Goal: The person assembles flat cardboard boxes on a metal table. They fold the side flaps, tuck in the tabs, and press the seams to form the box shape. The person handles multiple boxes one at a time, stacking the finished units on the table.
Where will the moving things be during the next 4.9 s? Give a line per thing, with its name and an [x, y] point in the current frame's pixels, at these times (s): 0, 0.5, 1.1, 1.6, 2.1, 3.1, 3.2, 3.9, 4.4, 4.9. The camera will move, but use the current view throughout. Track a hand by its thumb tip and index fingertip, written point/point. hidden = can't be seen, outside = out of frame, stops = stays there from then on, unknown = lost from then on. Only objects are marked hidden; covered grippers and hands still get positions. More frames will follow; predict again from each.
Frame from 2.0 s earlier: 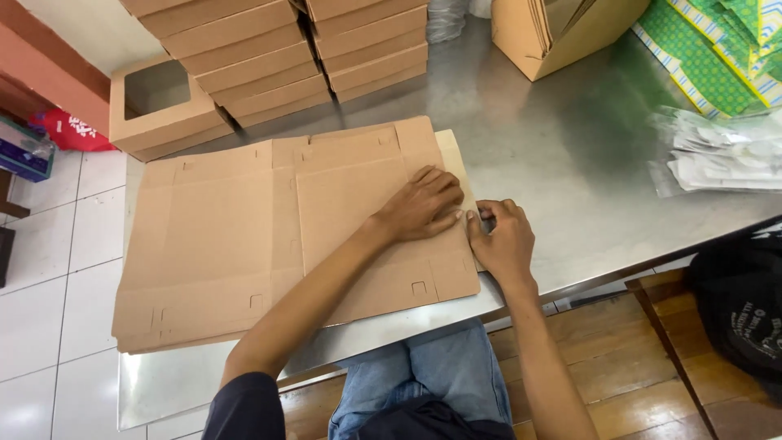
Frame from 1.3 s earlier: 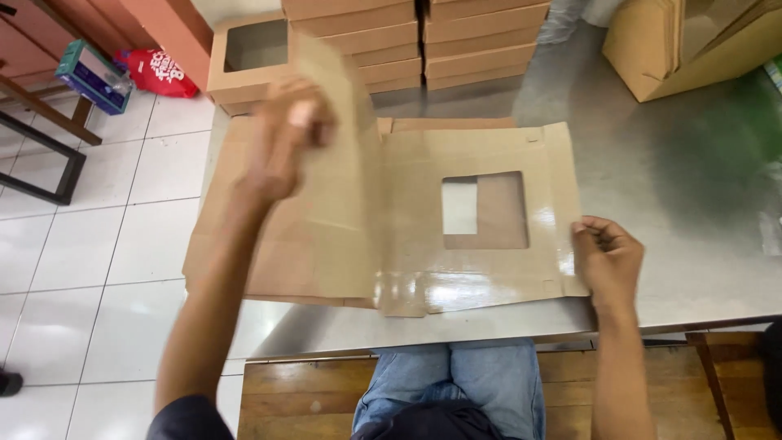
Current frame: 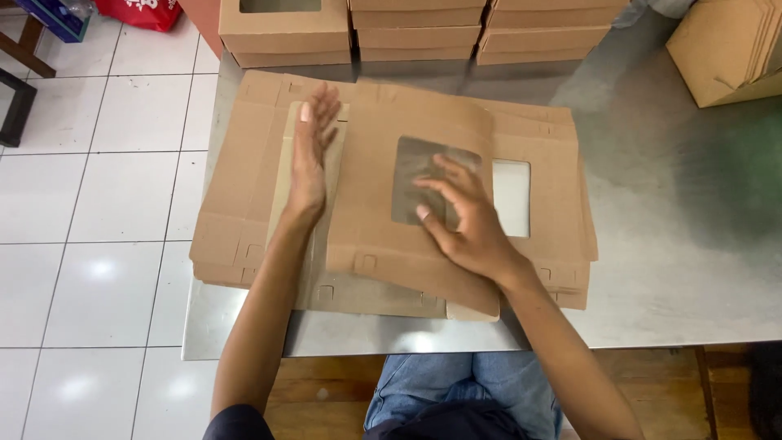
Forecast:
left hand: [302, 110]/[326, 85] [435, 206]/[436, 169] [455, 251]/[439, 170] [455, 252]/[441, 171] [455, 255]/[440, 172] [451, 250]/[436, 167] [452, 251]/[437, 168] [452, 253]/[439, 170] [452, 251]/[437, 169] [377, 175]/[337, 145]
right hand: [419, 212]/[414, 185] [450, 198]/[444, 185] [473, 210]/[482, 179] [466, 294]/[488, 247] [463, 271]/[481, 230] [458, 230]/[478, 196] [460, 263]/[479, 226] [466, 274]/[482, 236] [460, 181]/[477, 151] [462, 181]/[479, 146]

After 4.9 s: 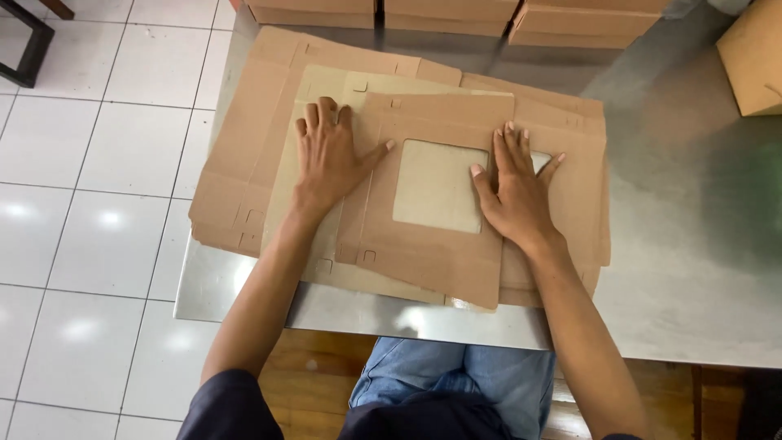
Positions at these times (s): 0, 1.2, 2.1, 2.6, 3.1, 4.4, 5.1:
brown cardboard box blank with window: [391, 189] [487, 199] [492, 238] [470, 135] [513, 139] [423, 179] [417, 192]
left hand: [387, 152]/[349, 116] [493, 358]/[542, 277] [477, 327]/[505, 310] [538, 29]/[497, 30] unknown
right hand: [475, 167]/[497, 132] [546, 151]/[564, 114] [554, 182]/[571, 147] [531, 234]/[548, 197] [554, 259]/[584, 234] [441, 296]/[464, 232] [456, 289]/[472, 232]

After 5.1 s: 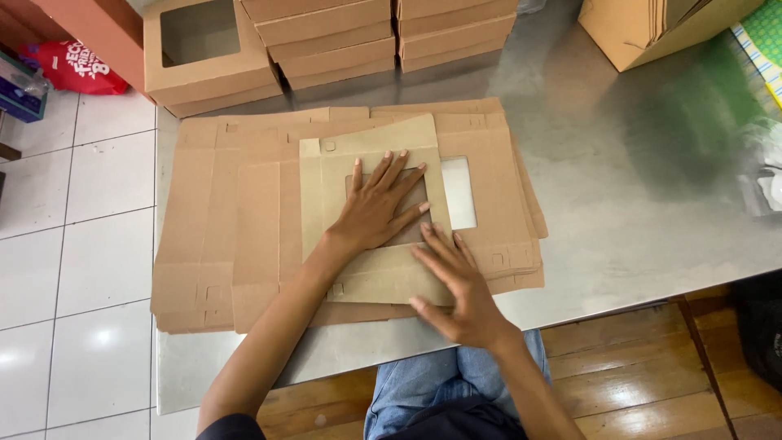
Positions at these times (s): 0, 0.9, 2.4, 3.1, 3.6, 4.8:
left hand: [427, 208]/[425, 168] [420, 209]/[416, 164] [421, 209]/[416, 164] [418, 208]/[415, 164] [425, 208]/[416, 164] [404, 205]/[400, 155]
right hand: [409, 299]/[409, 244] [415, 210]/[426, 180] [417, 203]/[426, 174] [414, 204]/[429, 175] [427, 265]/[443, 227] [419, 173]/[437, 142]

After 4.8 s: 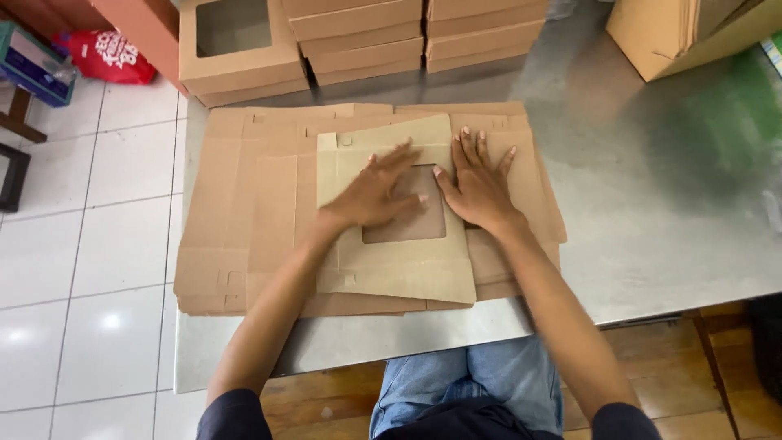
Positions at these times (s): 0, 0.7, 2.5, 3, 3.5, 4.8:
brown cardboard box blank with window: [369, 218] [366, 216] [434, 208] [385, 76] [404, 151] [427, 186]
left hand: [422, 200]/[420, 152] [331, 156]/[318, 150] [410, 209]/[410, 222] unknown
right hand: [437, 170]/[457, 141] [440, 176]/[439, 162] [508, 152]/[525, 107] [486, 189]/[483, 190] [495, 251]/[498, 251] [533, 218]/[552, 201]

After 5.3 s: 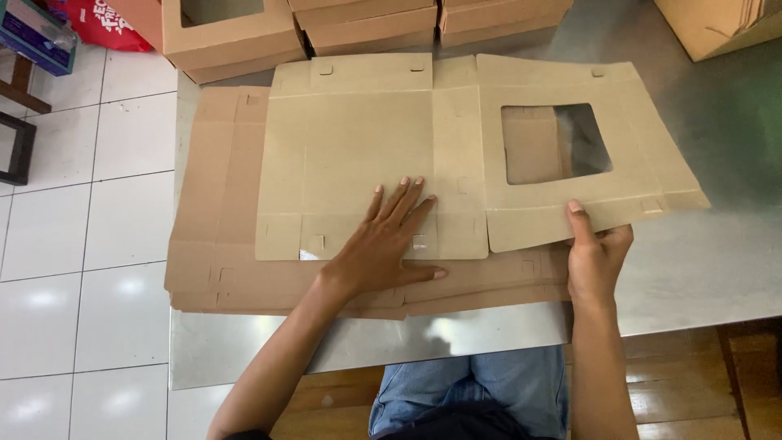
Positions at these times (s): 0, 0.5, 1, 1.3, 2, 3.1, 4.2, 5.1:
brown cardboard box blank with window: [455, 161] [450, 169] [440, 171] [445, 176] [462, 174] [503, 193] [493, 192] [475, 170]
left hand: [444, 275]/[434, 199] [431, 273]/[424, 211] [430, 275]/[418, 218] [436, 272]/[430, 220] [320, 174]/[285, 152] [346, 176]/[342, 143] [321, 241]/[335, 210] [352, 258]/[343, 253]
right hand: [573, 204]/[581, 189] [594, 265]/[621, 211] [579, 246]/[613, 212] [501, 232]/[493, 212] [432, 235]/[429, 195] [429, 300]/[429, 241] [392, 285]/[383, 280] [417, 242]/[410, 247]

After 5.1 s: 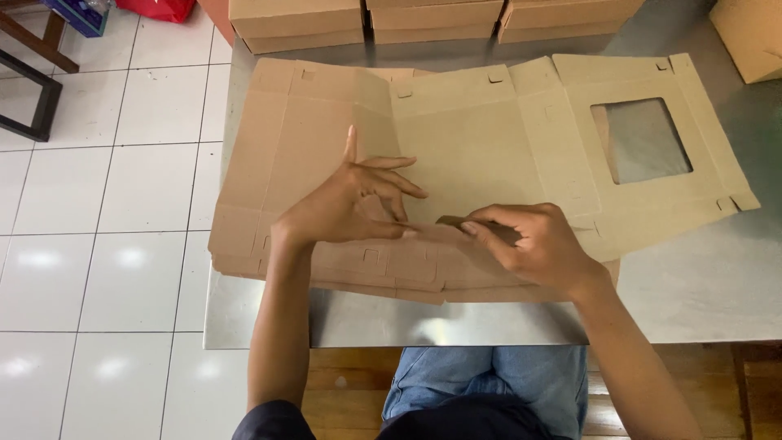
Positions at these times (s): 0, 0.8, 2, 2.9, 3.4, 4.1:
brown cardboard box blank with window: [544, 159] [549, 148] [497, 123] [491, 120] [497, 119] [497, 118]
left hand: [406, 235]/[398, 229] [416, 210]/[417, 207] [403, 204]/[401, 201] [401, 190]/[402, 194] [404, 194]/[404, 196] [404, 203]/[404, 202]
right hand: [473, 226]/[465, 230] [456, 211]/[450, 210] [414, 211]/[411, 216] [416, 200]/[420, 220] [417, 196]/[420, 215] [419, 195]/[421, 216]

